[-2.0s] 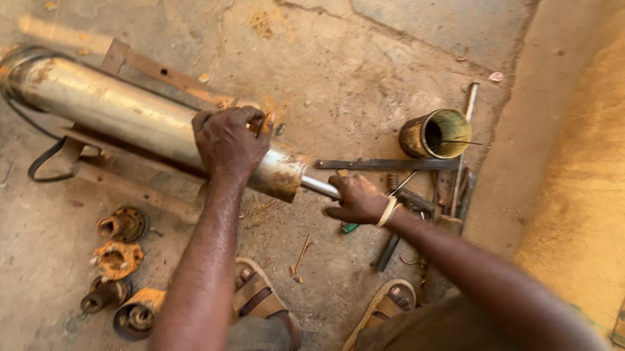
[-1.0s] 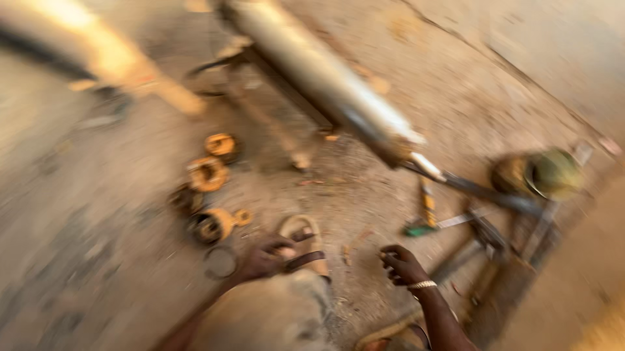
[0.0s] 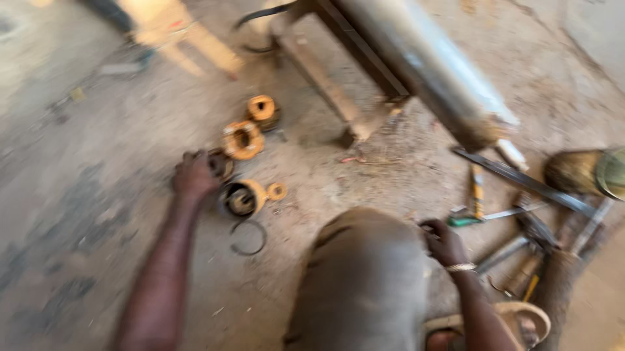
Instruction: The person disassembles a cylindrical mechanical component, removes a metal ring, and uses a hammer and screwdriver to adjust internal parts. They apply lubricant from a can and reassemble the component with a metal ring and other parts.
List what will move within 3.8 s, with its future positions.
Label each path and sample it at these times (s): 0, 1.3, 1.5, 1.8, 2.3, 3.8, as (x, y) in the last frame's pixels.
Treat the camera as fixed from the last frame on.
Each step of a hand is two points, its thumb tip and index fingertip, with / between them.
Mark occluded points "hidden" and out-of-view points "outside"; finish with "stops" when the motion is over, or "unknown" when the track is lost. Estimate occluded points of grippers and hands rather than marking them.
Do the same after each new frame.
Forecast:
threaded end cap with dark sleeve: (219, 166) (459, 137) (457, 122) (485, 126) (522, 140) (493, 135)
thin-handled oil brush: hidden hidden outside outside outside (599, 180)
left hand: (213, 182)/(203, 159) (490, 161)/(487, 131) (487, 133)/(488, 120) (517, 145)/(523, 130) (562, 164)/(565, 146) (525, 149)/(524, 138)
right hand: (425, 234)/(424, 225) outside outside outside outside (615, 202)/(616, 201)

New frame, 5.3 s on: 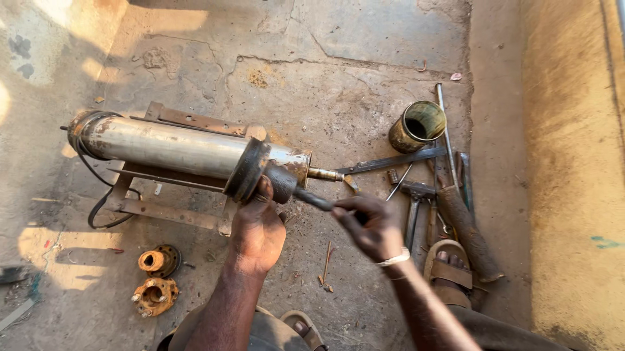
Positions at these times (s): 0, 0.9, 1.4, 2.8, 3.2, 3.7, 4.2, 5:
steel cylindrical motor with shaft: (186, 151) (186, 151) (186, 151) (186, 151) (186, 151) (169, 142) (181, 149) (165, 143)
threaded end cap with dark sleeve: (257, 174) (338, 224) (324, 222) (289, 166) (332, 180) (368, 193) (347, 172) (322, 173)
thin-handled oil brush: (314, 200) hidden hidden hidden hidden (422, 123) stops
left hand: (269, 190)/(268, 174) (349, 239)/(346, 206) (337, 247)/(337, 220) (299, 192)/(294, 152) (345, 161)/(333, 142) (285, 169)/(266, 144) (271, 190)/(283, 144) (269, 184)/(282, 138)
right hand: (337, 210)/(337, 206) (333, 215)/(331, 198) (354, 222)/(345, 208) (447, 100)/(459, 81) (364, 216)/(359, 177) (369, 221)/(379, 176) (344, 200)/(358, 160) (340, 159)/(331, 159)

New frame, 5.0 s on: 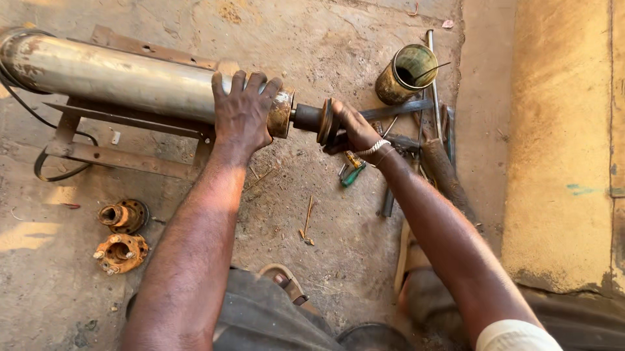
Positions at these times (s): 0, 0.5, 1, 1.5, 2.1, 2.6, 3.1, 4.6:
steel cylindrical motor with shaft: (142, 83) (150, 82) (157, 89) (154, 96) (168, 86) (178, 82) (185, 77) (171, 86)
threaded end cap with dark sleeve: (320, 121) (316, 122) (308, 117) (302, 123) (303, 122) (299, 121) (290, 118) (280, 121)
left hand: (262, 133)/(277, 80) (254, 118)/(277, 77) (265, 119)/(281, 79) (252, 118)/(277, 84) (276, 124)/(275, 85) (283, 115)/(272, 83) (292, 115)/(274, 81) (278, 129)/(269, 87)
right hand: (342, 105)/(329, 105) (330, 152)/(332, 120) (324, 135)/(325, 104) (341, 123)/(342, 107) (310, 146)/(321, 87) (311, 138)/(317, 85) (300, 132)/(310, 87) (293, 144)/(308, 96)

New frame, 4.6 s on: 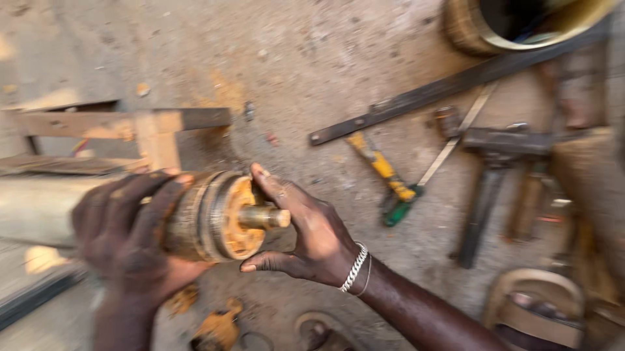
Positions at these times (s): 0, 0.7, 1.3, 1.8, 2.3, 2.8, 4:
steel cylindrical motor with shaft: (78, 210) (44, 258) (22, 273) (22, 266) (42, 264) (36, 276) (23, 293)
threaded end cap with dark sleeve: (232, 216) (258, 212) (257, 212) (254, 210) (255, 207) (253, 209) (246, 219)
yellow chisel: (382, 167) (383, 174) (334, 268) (330, 262) (363, 215) (354, 248) (354, 248)
metal hammer: (491, 177) (491, 177) (491, 177) (491, 177) (491, 177) (498, 157) (330, 287)
left hand: (230, 235)/(181, 186) (263, 275)/(226, 192) (259, 272)/(221, 201) (257, 269)/(220, 192) (253, 273)/(221, 190) (258, 270)/(226, 198) (239, 253)/(221, 190)
right hand: (249, 272)/(257, 173) (375, 186)/(385, 179) (339, 273)/(364, 257) (325, 270)/(352, 247) (337, 216)/(349, 203) (465, 186)/(536, 159) (309, 287)/(312, 277)

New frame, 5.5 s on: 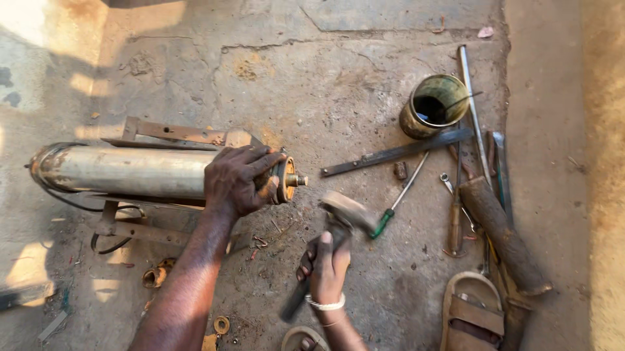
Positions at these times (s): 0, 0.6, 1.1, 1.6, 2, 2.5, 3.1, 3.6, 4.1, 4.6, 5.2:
steel cylindrical motor with shaft: (161, 174) (157, 170) (156, 170) (159, 170) (158, 170) (158, 166) (154, 167) (154, 172) (151, 175) (166, 169) (173, 169)
threaded end cap with dark sleeve: (285, 180) (283, 177) (278, 176) (276, 178) (275, 177) (278, 176) (275, 175) (273, 177) (272, 178) (292, 177) (295, 182)
metal hammer: (334, 237) (326, 230) (342, 219) (312, 184) (316, 180) (309, 198) (302, 230) (302, 230) (357, 228) (344, 209) (329, 195)
left hand: (281, 177)/(280, 152) (277, 174)/(275, 148) (281, 191)/(269, 146) (284, 199)/(272, 146) (282, 201)/(270, 146) (280, 196)/(271, 147) (276, 197)/(269, 144) (280, 200)/(264, 150) (258, 173)/(254, 153) (274, 193)/(297, 139) (299, 195)/(291, 152)
right hand: (317, 228)/(314, 225) (312, 231)/(316, 227) (337, 217)/(333, 213) (316, 185)/(309, 183) (316, 183)/(306, 186) (317, 191)/(308, 202) (300, 233)/(298, 231) (298, 236)/(295, 240) (354, 228)/(345, 227) (348, 206)/(338, 209) (334, 189)/(322, 196)

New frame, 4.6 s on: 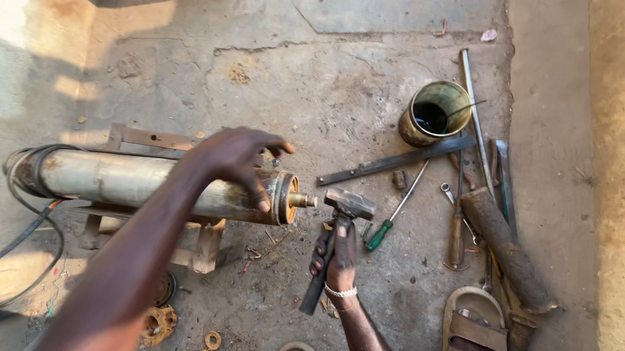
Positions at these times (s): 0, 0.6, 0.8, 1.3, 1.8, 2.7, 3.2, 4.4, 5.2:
steel cylindrical motor with shaft: (156, 185) (163, 186) (161, 181) (186, 187) (171, 191) (198, 188) stops
metal hammer: (339, 229) (322, 215) (321, 210) (385, 239) (436, 238) (443, 241) stops
orange metal cup housing: hidden hidden hidden hidden hidden outside (174, 342) (372, 207) (371, 210)
round metal thrust disc: hidden hidden hidden hidden hidden hidden hidden (373, 205) (322, 203)
left hand: (267, 215)/(292, 158) (293, 215)/(286, 172) (292, 214)/(284, 173) (293, 219)/(284, 173) (289, 219)/(282, 181) outside outside/(179, 310) (360, 215)/(364, 198) (332, 201)/(324, 201)
right hand: (344, 227)/(332, 229) (329, 210)/(316, 215) (333, 207)/(320, 213) (381, 261)/(398, 246) (414, 260)/(434, 243) (360, 250)/(367, 242) (349, 277)/(345, 260) (382, 200)/(380, 195) (375, 216)/(383, 217)

